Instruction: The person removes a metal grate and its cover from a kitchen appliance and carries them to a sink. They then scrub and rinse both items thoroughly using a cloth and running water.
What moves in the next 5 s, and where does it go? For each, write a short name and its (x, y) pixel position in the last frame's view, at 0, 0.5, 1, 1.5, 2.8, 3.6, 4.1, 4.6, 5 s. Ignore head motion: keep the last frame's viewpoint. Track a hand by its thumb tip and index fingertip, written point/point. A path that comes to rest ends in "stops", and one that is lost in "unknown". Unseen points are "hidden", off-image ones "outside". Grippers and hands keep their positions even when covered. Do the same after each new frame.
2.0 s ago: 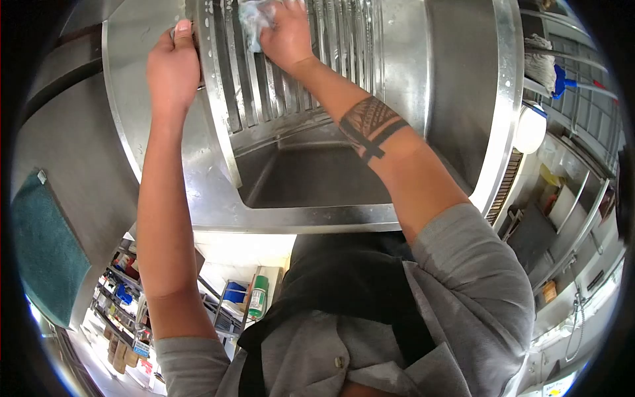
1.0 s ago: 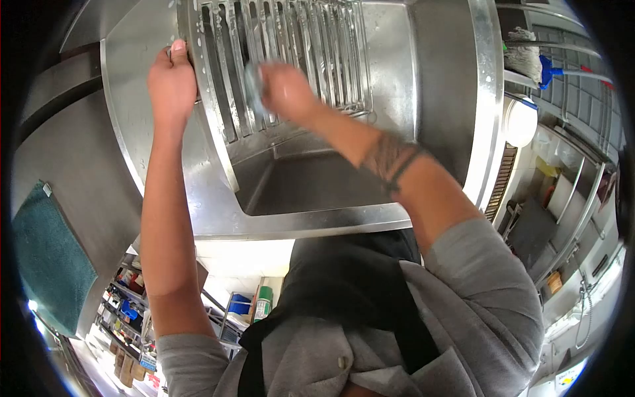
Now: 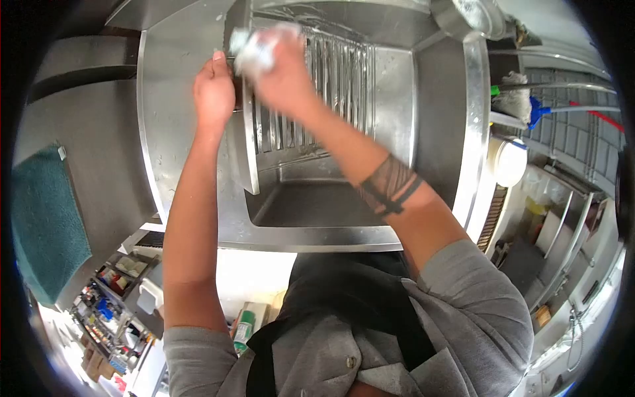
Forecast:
metal grate with handled cover plate: (283, 114) (271, 119) (258, 113) (245, 121) (419, 217) (390, 234) (418, 222) (426, 218) (401, 177)
soapy blue scrubbing cloth: (254, 50) (230, 50) (220, 23) (221, 33) (317, 242) (490, 158) (439, 239) (446, 255) (542, 80)
left hand: (219, 53)/(226, 74) (208, 57)/(223, 69) (223, 84)/(227, 86) (255, 129)/(246, 142) (322, 231)/(324, 209) (315, 227)/(323, 221) (332, 230)/(333, 205) (341, 221)/(339, 204) (294, 184)/(292, 195)
right hand: (255, 58)/(269, 33) (235, 73)/(225, 51) (223, 34)/(219, 23) (235, 40)/(226, 20) (319, 244)/(326, 228) (498, 161)/(505, 142) (434, 245)/(435, 237) (452, 258)/(453, 251) (544, 79)/(542, 67)

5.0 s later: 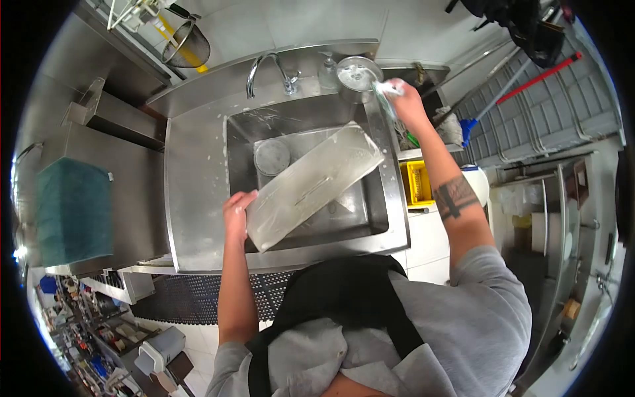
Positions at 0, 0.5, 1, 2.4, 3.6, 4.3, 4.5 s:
metal grate with handled cover plate: (313, 185) (313, 187) (312, 185) (311, 186) (300, 189) (303, 201) (304, 191)
soapy blue scrubbing cloth: (387, 94) hidden hidden (360, 86) (318, 151) (265, 200) (239, 234)
left hand: (253, 192)/(253, 199) (252, 200)/(251, 217) (250, 197)/(246, 217) (248, 198)/(245, 217) (244, 192)/(242, 207) (231, 197)/(245, 205) (214, 202)/(238, 201)
right hand: (385, 93)/(385, 87) (352, 83)/(349, 78) (356, 82)/(352, 79) (345, 81)/(348, 73) (319, 153)/(312, 132) (268, 206)/(259, 195) (249, 237)/(236, 225)

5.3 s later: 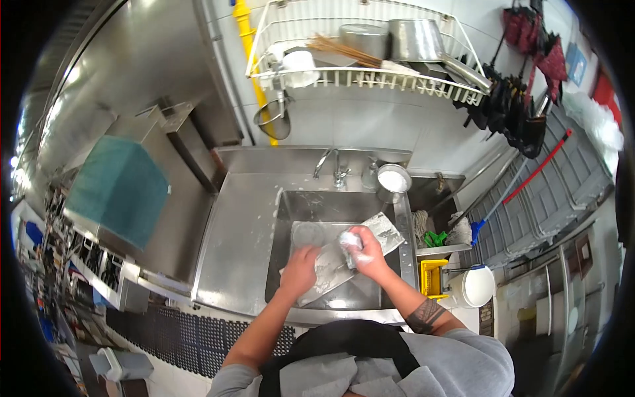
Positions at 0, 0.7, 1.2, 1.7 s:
metal grate with handled cover plate: (335, 261) (318, 244) (300, 247) (297, 250)
soapy blue scrubbing cloth: (350, 244) (383, 218) (394, 180) (388, 179)
left hand: (312, 261)/(316, 251) (313, 231)/(306, 233) (268, 228)/(266, 233) (271, 236)/(271, 238)
right hand: (346, 247)/(349, 236) (387, 211)/(387, 210) (401, 169)/(407, 172) (390, 223)/(390, 223)

